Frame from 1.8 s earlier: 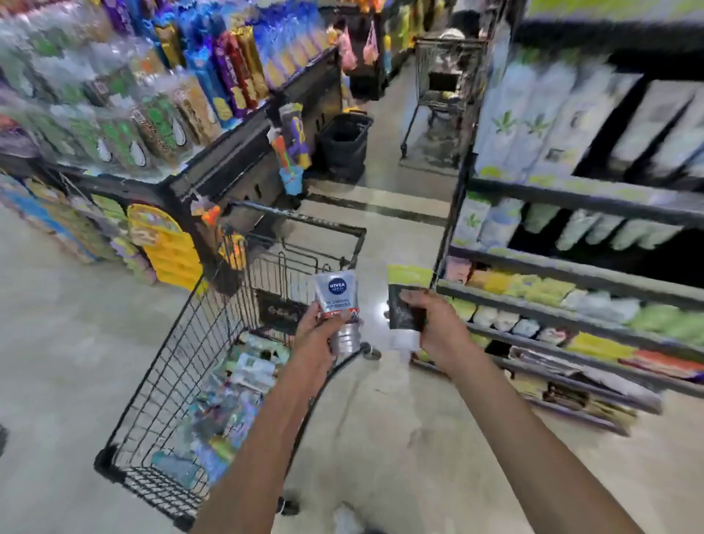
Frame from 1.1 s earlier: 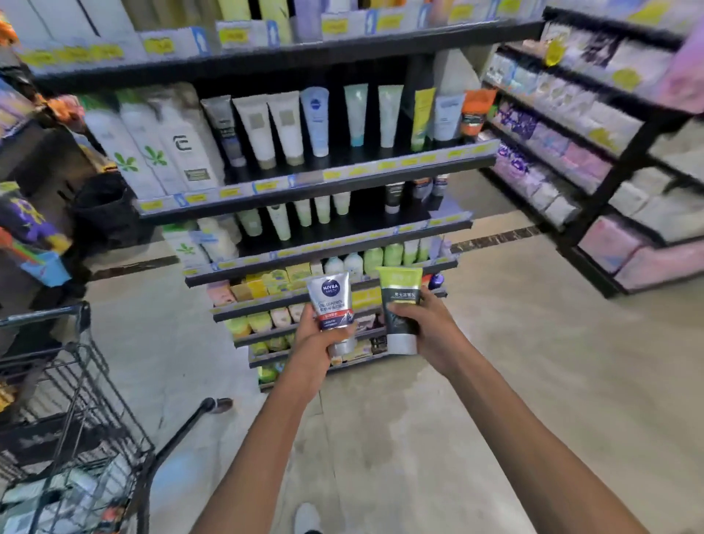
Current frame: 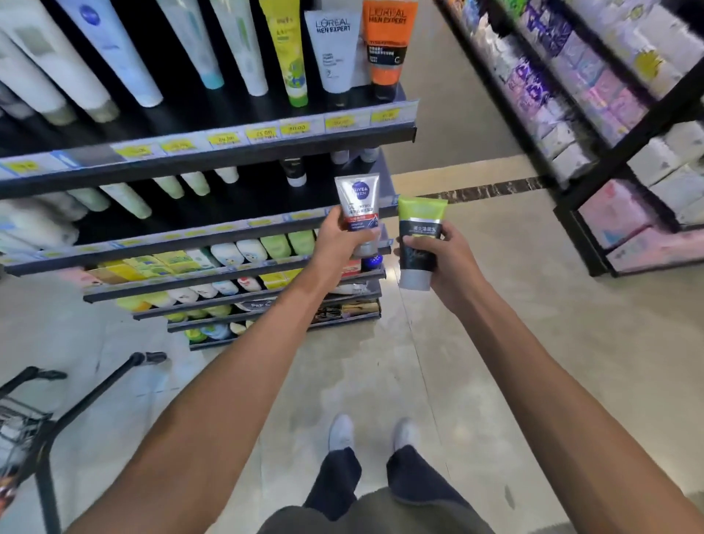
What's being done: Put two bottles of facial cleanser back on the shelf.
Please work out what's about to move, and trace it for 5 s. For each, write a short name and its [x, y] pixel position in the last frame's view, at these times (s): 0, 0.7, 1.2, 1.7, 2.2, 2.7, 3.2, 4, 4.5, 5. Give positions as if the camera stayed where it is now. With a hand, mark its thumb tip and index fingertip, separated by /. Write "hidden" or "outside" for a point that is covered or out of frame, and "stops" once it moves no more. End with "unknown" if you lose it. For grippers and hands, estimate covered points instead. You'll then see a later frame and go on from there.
silver Nivea Men cleanser tube: [360, 211] [371, 161] stops
green and black cleanser tube: [419, 242] [422, 231] [421, 241] [416, 250] [368, 248] [303, 194] [290, 178] [296, 182] [283, 185] [283, 185]
left hand: [382, 234]/[362, 212] [383, 183]/[364, 164] [383, 168]/[360, 152] [382, 170]/[361, 161] [294, 221]/[269, 198] [261, 234]/[253, 215] [261, 233]/[251, 211] [263, 233]/[251, 210] [236, 246]/[218, 214] [81, 441]/[67, 431]
right hand: [402, 243]/[412, 225] [410, 234]/[413, 220] [410, 243]/[413, 229] [405, 252]/[407, 237] [358, 253]/[360, 234] [293, 203]/[305, 185] [284, 192]/[294, 167] [292, 204]/[300, 181] [296, 238]/[307, 218] [113, 410]/[108, 372]

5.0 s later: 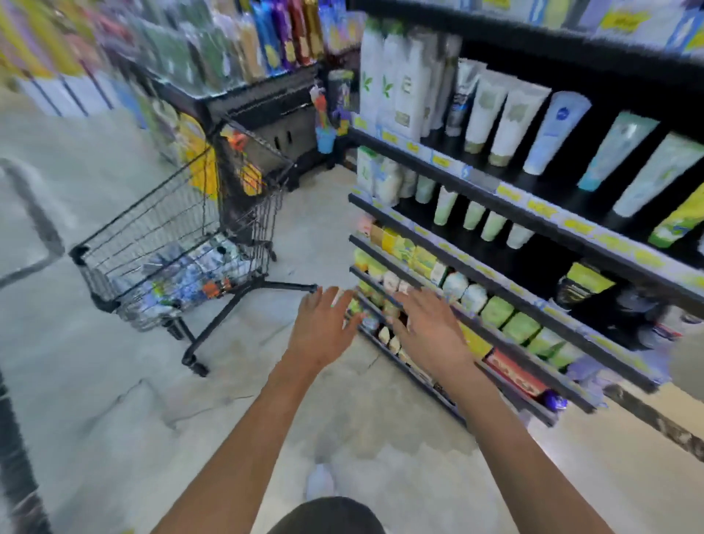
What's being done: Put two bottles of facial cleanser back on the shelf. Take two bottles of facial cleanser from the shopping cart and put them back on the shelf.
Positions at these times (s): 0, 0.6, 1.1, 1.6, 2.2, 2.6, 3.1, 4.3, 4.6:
silver Nivea Men cleanser tube: hidden hidden hidden hidden [129, 230] [146, 252] [148, 255] [128, 167] [172, 174]
silver Nivea Men cleanser tube with orange band: hidden hidden hidden hidden [141, 215] [162, 239] [167, 243] [159, 167] [188, 172]
left hand: [360, 313]/[346, 301] [160, 315]/[147, 312] [131, 272]/[115, 268] [134, 220]/[121, 224] [140, 234]/[133, 249] [157, 249]/[163, 267] [158, 261]/[162, 265] [133, 178]/[137, 167] [172, 187]/[184, 178]
right hand: [391, 315]/[397, 294] [206, 299]/[217, 277] [167, 250]/[177, 237] [153, 202]/[159, 197] [154, 216]/[162, 216] [163, 237]/[174, 236] [171, 246]/[174, 243] [157, 175]/[172, 171] [198, 180]/[203, 175]

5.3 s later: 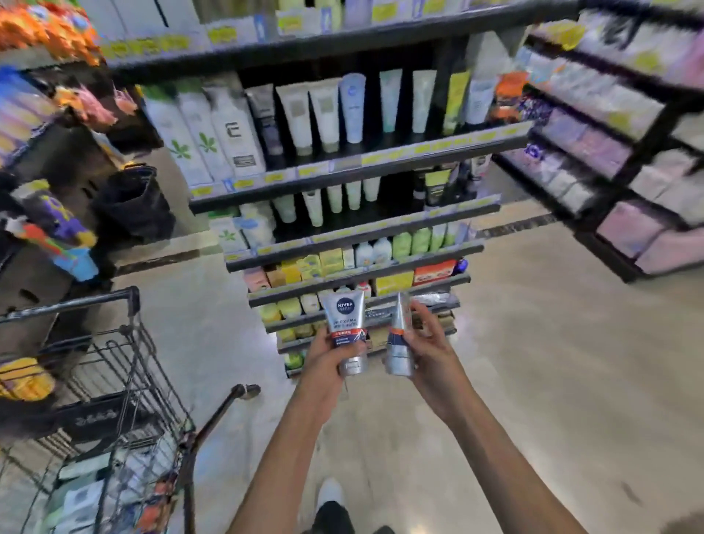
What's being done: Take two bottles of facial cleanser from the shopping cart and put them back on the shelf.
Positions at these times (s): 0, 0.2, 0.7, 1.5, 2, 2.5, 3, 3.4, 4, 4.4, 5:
silver Nivea Men cleanser tube: [347, 330] [403, 315] [476, 244] [504, 175] [494, 170] [490, 177] stops
silver Nivea Men cleanser tube with orange band: [400, 335] [468, 317] [534, 237] [570, 180] [570, 174] [570, 176] [566, 179] [541, 184] [481, 177] [464, 175] [461, 178]
left hand: [365, 349]/[353, 323] [425, 336]/[406, 310] [491, 262]/[475, 245] [516, 188]/[499, 181] [502, 175]/[484, 171] [497, 187]/[481, 179] [496, 187]/[479, 180] [473, 198]/[465, 198] [417, 222]/[403, 212] stops
right hand: [400, 335]/[406, 306] [453, 323]/[464, 300] [522, 251]/[520, 242] [552, 199]/[548, 193] [551, 194]/[547, 186] [552, 197]/[547, 190] [547, 202]/[543, 194] [520, 206]/[520, 198] [465, 191]/[473, 179] [451, 186]/[460, 173] [447, 190]/[458, 183]

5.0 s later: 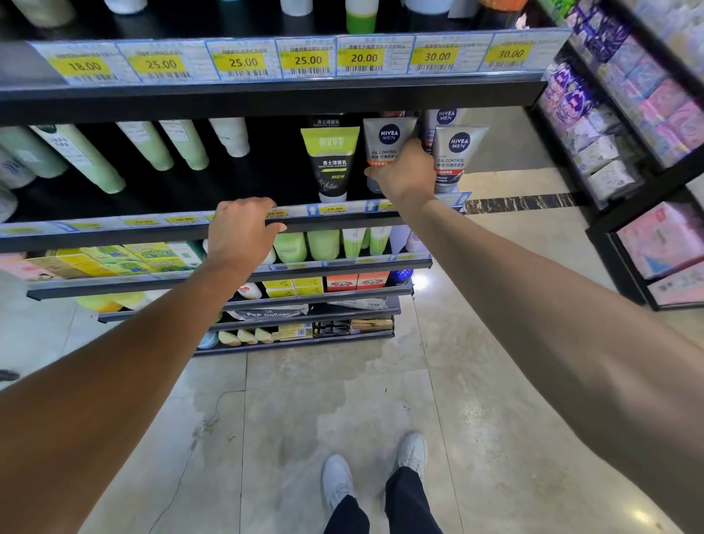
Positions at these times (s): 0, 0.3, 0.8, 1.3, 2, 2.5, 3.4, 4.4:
silver Nivea Men cleanser tube with orange band: [386, 152] [389, 133] [389, 140] stops
left hand: [284, 223]/[269, 203] [284, 225]/[268, 205] [281, 230]/[264, 202] [117, 441]/[105, 426] outside outside outside outside
right hand: [366, 167]/[397, 155] [373, 154]/[396, 145] [379, 168]/[395, 164] [232, 452]/[229, 414] outside outside outside outside

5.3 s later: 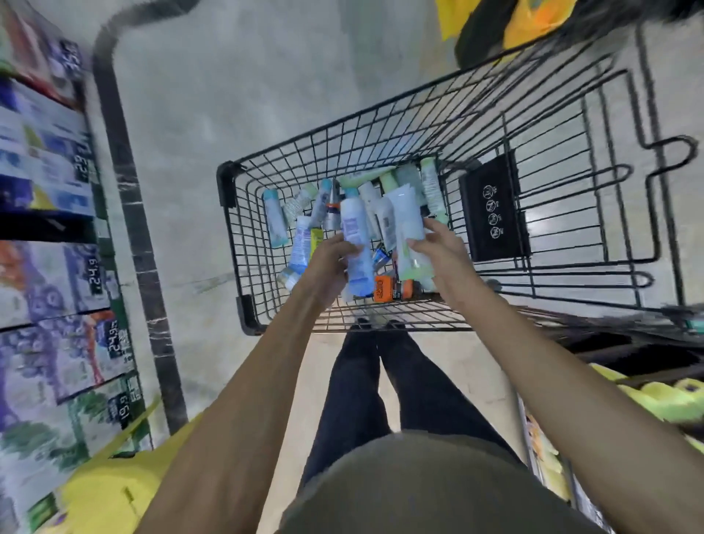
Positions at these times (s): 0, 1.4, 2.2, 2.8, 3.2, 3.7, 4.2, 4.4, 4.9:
light blue Nivea cleanser tube: [356, 247] [499, 495] outside outside outside hidden hidden hidden hidden
pale green and white cleanser tube: [409, 232] outside outside outside outside outside hidden outside outside
left hand: [367, 249]/[366, 242] [501, 494]/[503, 464] outside outside outside unknown
right hand: [404, 245]/[411, 224] outside outside outside outside outside unknown

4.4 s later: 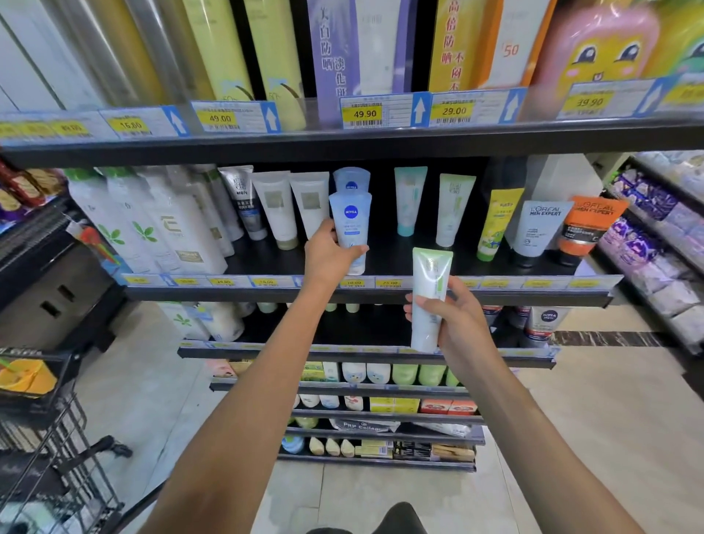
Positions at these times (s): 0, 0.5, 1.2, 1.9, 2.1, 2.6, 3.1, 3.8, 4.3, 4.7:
pale green and white cleanser tube: [429, 299] [426, 304] [447, 270] [447, 235] [448, 235] [453, 227] [452, 230] [452, 230] hidden hidden
left hand: [366, 248]/[346, 230] [365, 241]/[345, 224] [363, 260]/[347, 259] [364, 289]/[354, 283] [363, 289]/[355, 280] [364, 291]/[355, 279] [362, 293]/[354, 280] [225, 500]/[209, 481] outside outside
right hand: [416, 300]/[424, 277] [414, 306]/[423, 281] [429, 268]/[450, 252] [433, 244]/[460, 232] [433, 248]/[458, 236] [438, 242]/[462, 232] [447, 252]/[466, 249] [287, 489]/[285, 448] outside outside

